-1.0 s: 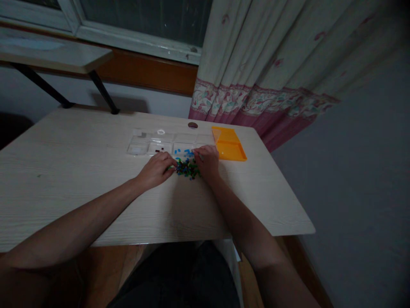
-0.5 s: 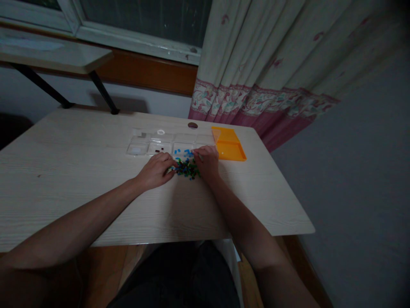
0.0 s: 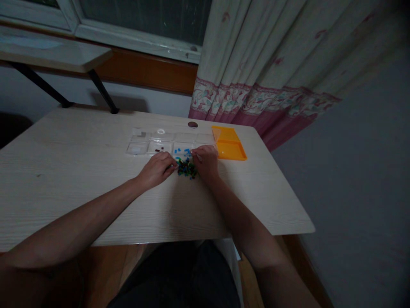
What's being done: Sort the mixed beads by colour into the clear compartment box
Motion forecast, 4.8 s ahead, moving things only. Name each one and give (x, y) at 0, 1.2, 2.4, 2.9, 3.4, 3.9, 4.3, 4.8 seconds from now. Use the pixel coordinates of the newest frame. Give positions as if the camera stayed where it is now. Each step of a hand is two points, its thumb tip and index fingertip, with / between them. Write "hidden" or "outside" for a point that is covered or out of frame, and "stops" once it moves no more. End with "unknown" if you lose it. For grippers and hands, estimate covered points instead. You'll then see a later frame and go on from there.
left hand: (176, 167)/(176, 167) (173, 156)/(173, 161) (176, 168)/(177, 164) (175, 165)/(177, 165) (177, 169)/(179, 163) (176, 168)/(177, 164) (176, 168)/(176, 166) (176, 164)/(175, 166)
right hand: (191, 151)/(190, 153) (192, 150)/(192, 151) (193, 150)/(192, 151) (192, 150)/(192, 152) (191, 150)/(191, 152) (191, 150)/(191, 152) (190, 150)/(190, 152) (182, 160)/(181, 159)

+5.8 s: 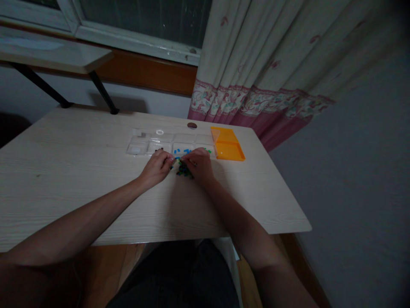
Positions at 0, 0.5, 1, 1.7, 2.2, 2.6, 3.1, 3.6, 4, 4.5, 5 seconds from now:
left hand: (173, 159)/(173, 162) (174, 160)/(174, 162) (177, 171)/(179, 168) (180, 175)/(178, 173) (176, 163)/(175, 166) (174, 158)/(172, 163) (174, 159)/(172, 165) (173, 158)/(171, 164) (172, 160)/(172, 163) (175, 170)/(170, 165) (174, 167)/(170, 166)
right hand: (183, 158)/(182, 159) (195, 150)/(194, 151) (195, 150)/(193, 151) (193, 150)/(192, 151) (190, 152)/(189, 152) (177, 163)/(175, 161) (178, 163)/(175, 162) (194, 151)/(193, 151) stops

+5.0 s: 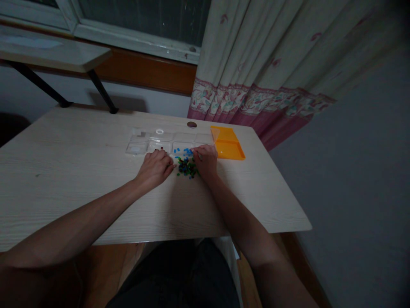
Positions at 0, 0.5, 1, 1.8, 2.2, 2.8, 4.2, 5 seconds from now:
left hand: (174, 166)/(170, 165) (177, 171)/(174, 166) (176, 170)/(175, 168) (174, 157)/(172, 163) (174, 156)/(173, 163) (171, 154)/(174, 162) (176, 165)/(178, 163) (176, 168)/(179, 165)
right hand: (193, 150)/(191, 151) (192, 150)/(191, 152) (192, 150)/(191, 152) (177, 162)/(174, 160) (178, 163)/(174, 163) (177, 163)/(173, 163) (195, 150)/(193, 150) (194, 149)/(192, 149)

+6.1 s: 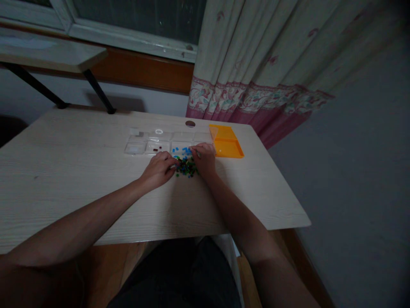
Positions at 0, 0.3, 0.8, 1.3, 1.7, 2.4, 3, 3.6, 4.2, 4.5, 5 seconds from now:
small blue bead: hidden hidden hidden hidden hidden (175, 181) (175, 181) (177, 166) (173, 161) (173, 160) hidden
left hand: (174, 168)/(179, 165) (175, 168)/(179, 166) (176, 170)/(180, 167) (176, 169)/(179, 167) (176, 169)/(176, 168) (175, 162)/(173, 164) (179, 186)/(174, 179) (176, 168)/(172, 169) (174, 158)/(170, 165) (174, 157)/(173, 163) (169, 154)/(172, 155)
right hand: (191, 148)/(189, 149) (192, 149)/(189, 149) (191, 148)/(189, 149) (191, 149)/(189, 149) (191, 149)/(189, 149) (177, 162)/(175, 159) (185, 153)/(183, 153) (184, 156)/(182, 155) (174, 164)/(172, 162) (176, 162)/(174, 162) (193, 146)/(193, 147)

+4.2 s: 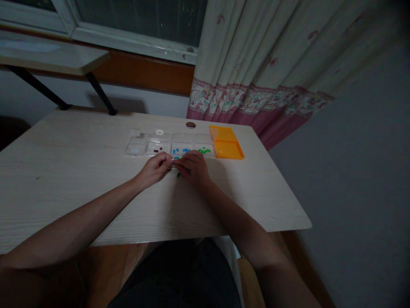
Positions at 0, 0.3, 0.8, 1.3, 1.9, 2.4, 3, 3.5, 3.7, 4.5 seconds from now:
left hand: (175, 160)/(170, 166) (175, 159)/(173, 164) (169, 155)/(173, 156) (176, 167)/(176, 164) (178, 167)/(177, 166) (176, 163)/(175, 165) (172, 157)/(172, 161) (173, 157)/(172, 161) (172, 156)/(173, 160) (175, 164)/(178, 162)
right hand: (174, 165)/(172, 163) (176, 163)/(174, 163) (194, 147)/(194, 148) (191, 147)/(191, 149) (190, 148)/(189, 150) (187, 152)/(186, 152) (176, 161)/(176, 160) (176, 161)/(175, 161) (176, 160)/(175, 160) (191, 148)/(191, 150)

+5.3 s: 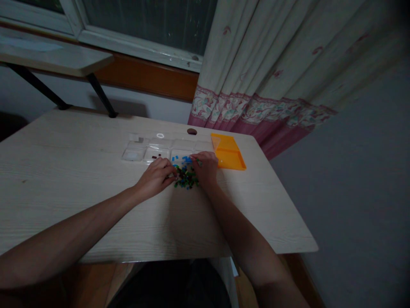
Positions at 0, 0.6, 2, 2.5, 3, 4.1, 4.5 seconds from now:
left hand: (176, 178)/(176, 176) (173, 166)/(171, 168) (175, 171)/(178, 168) (180, 184)/(183, 178) (176, 179)/(180, 178) (173, 165)/(169, 172) (172, 164)/(174, 166)
right hand: (191, 156)/(190, 157) (180, 166)/(179, 163) (193, 156)/(192, 157) (192, 156)/(191, 156) (192, 156)/(191, 156) (175, 171)/(173, 169) (186, 161)/(184, 160)

